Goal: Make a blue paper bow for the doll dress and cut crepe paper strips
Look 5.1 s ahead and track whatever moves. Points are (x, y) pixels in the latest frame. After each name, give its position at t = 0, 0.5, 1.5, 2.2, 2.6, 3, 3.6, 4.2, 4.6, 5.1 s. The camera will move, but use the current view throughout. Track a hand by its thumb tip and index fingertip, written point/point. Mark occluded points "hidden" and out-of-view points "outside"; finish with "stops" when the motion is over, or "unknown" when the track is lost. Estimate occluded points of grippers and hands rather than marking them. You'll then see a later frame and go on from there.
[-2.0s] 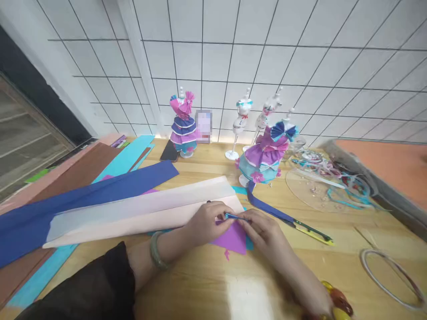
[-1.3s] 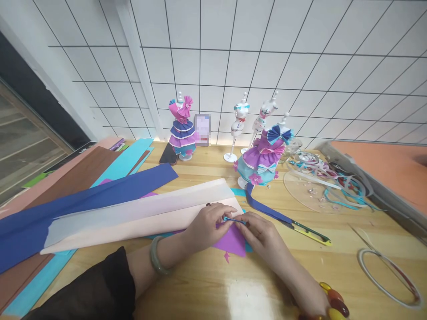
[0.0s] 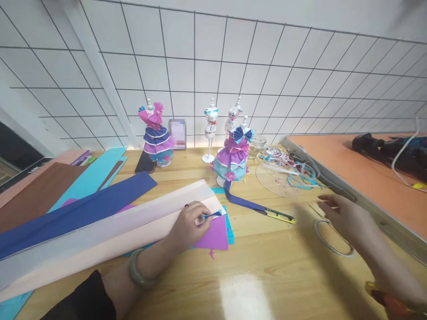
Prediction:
small blue pleated paper bow: (212, 215) (210, 212) (205, 201) (212, 208) (215, 209) (218, 211) (221, 214) (222, 216) stops
thin roll of white double-sided tape: (333, 238) (334, 238) (203, 241) (207, 238) (206, 244) (207, 248) (212, 244) (216, 247) stops
left hand: (208, 217)/(211, 218) (207, 215)/(209, 216) (207, 205)/(206, 208) (214, 211)/(212, 213) (214, 215)/(215, 214) (215, 218)/(216, 215) (217, 221)/(220, 219) (218, 224)/(222, 222) stops
right hand: (317, 204)/(317, 201) (327, 222)/(325, 223) (224, 226)/(220, 223) (223, 241)/(219, 229) (217, 243)/(214, 251) (211, 247)/(210, 248) (226, 228)/(232, 236) (224, 227)/(226, 237) stops

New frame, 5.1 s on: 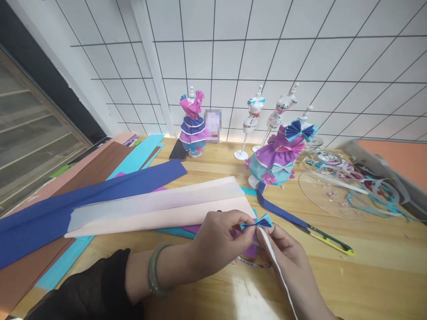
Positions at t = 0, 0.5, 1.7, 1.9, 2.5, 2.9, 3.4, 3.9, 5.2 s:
small blue pleated paper bow: (258, 223) (258, 225) (256, 219) (256, 219) (256, 222) (258, 228) (253, 238) (263, 244) (270, 249)
thin roll of white double-sided tape: (254, 254) (253, 255) (253, 255) (253, 250) (247, 266) stops
left hand: (250, 228)/(254, 228) (249, 229)/(255, 228) (255, 225)/(251, 225) (262, 224)/(253, 225) (259, 230)/(253, 229) (254, 235)/(256, 236) (259, 246)/(263, 247) (257, 248)/(262, 252) (260, 248)/(262, 247)
right hand: (256, 232)/(257, 242) (259, 231)/(256, 239) (256, 237)/(256, 240) (258, 236)/(260, 241) (272, 240)/(267, 223) (278, 249)/(266, 242) (270, 245)/(263, 239) (262, 233)/(262, 246) (259, 235)/(263, 247)

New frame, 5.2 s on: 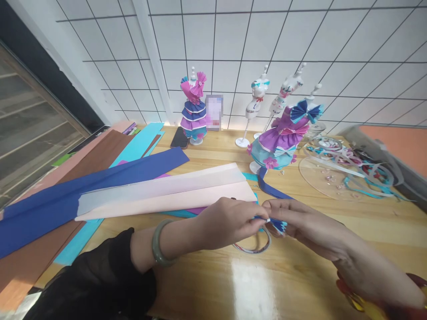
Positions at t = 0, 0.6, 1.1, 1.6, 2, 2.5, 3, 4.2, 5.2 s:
small blue pleated paper bow: (272, 223) (258, 195) (255, 189) (254, 186) (262, 196) (265, 200) (263, 199) (263, 202) (262, 204)
thin roll of white double-sided tape: (252, 238) (247, 231) (260, 251) (263, 256) (270, 260) (248, 253) (253, 249) stops
left hand: (262, 222)/(264, 222) (248, 200)/(252, 197) (246, 196)/(250, 192) (244, 192)/(248, 190) (248, 208)/(254, 201) (252, 203)/(254, 208) (250, 204)/(253, 210) (258, 205)/(261, 207) (266, 212)/(261, 206)
right hand: (262, 210)/(265, 222) (254, 209)/(250, 198) (250, 212)/(245, 207) (245, 217)/(245, 210) (254, 208)/(243, 213) (258, 214)/(252, 216) (257, 213)/(253, 224) (259, 212)/(267, 229) (261, 213)/(261, 222)

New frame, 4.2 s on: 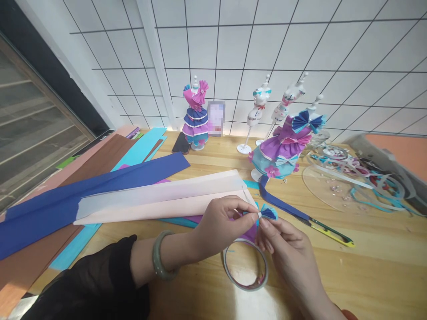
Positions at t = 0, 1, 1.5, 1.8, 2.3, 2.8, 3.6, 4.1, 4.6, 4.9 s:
small blue pleated paper bow: (264, 213) (263, 216) (269, 224) (272, 229) (277, 249) (273, 245) (275, 249) (278, 253) (272, 251) (268, 241)
left hand: (258, 217)/(261, 219) (266, 225)/(261, 218) (266, 227)/(264, 227) (268, 233)/(268, 229) (271, 249)/(274, 249) (271, 252)/(273, 239) (271, 253)/(272, 249) (271, 254)/(273, 258) (266, 252)/(268, 250) (264, 243)/(264, 241)
right hand: (260, 224)/(267, 243) (261, 225)/(261, 235) (257, 228)/(254, 235) (265, 223)/(247, 210) (269, 215)/(257, 215) (284, 217)/(268, 215) (265, 223)/(249, 223) (270, 220)/(266, 229) (294, 240)/(284, 242) (300, 263)/(287, 260)

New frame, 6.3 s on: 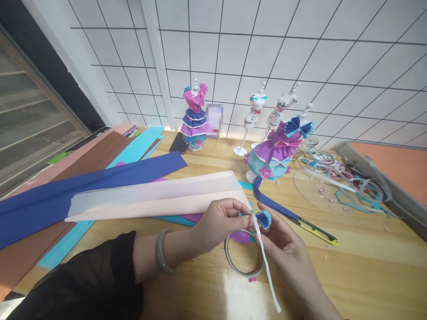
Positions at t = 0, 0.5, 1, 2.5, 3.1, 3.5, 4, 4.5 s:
small blue pleated paper bow: (258, 217) (262, 226) (262, 228) (258, 220) (254, 217) stops
left hand: (257, 222)/(251, 217) (260, 227)/(255, 225) (259, 228)/(253, 227) (250, 225)/(250, 225) (245, 221)/(249, 224) (246, 220)/(254, 219) (247, 221)/(253, 219) (255, 224)/(254, 223)
right hand: (256, 234)/(259, 205) (256, 231)/(254, 223) (258, 232)/(257, 231) (257, 224)/(255, 232) (255, 222)/(253, 231) (257, 223)/(252, 232) (255, 225)/(251, 230) (257, 222)/(254, 230)

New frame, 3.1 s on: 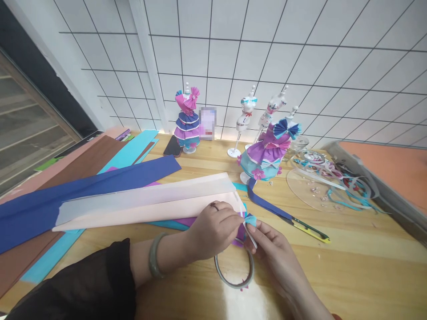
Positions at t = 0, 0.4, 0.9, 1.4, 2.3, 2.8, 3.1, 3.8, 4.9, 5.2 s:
left hand: (238, 223)/(242, 226) (239, 223)/(247, 221) (240, 223)/(246, 222) (248, 227)/(247, 225) (250, 226)/(249, 228) (252, 234)/(248, 228) (247, 231)/(247, 228) (241, 219)/(243, 220) (247, 226)/(251, 227) (246, 227)/(252, 227)

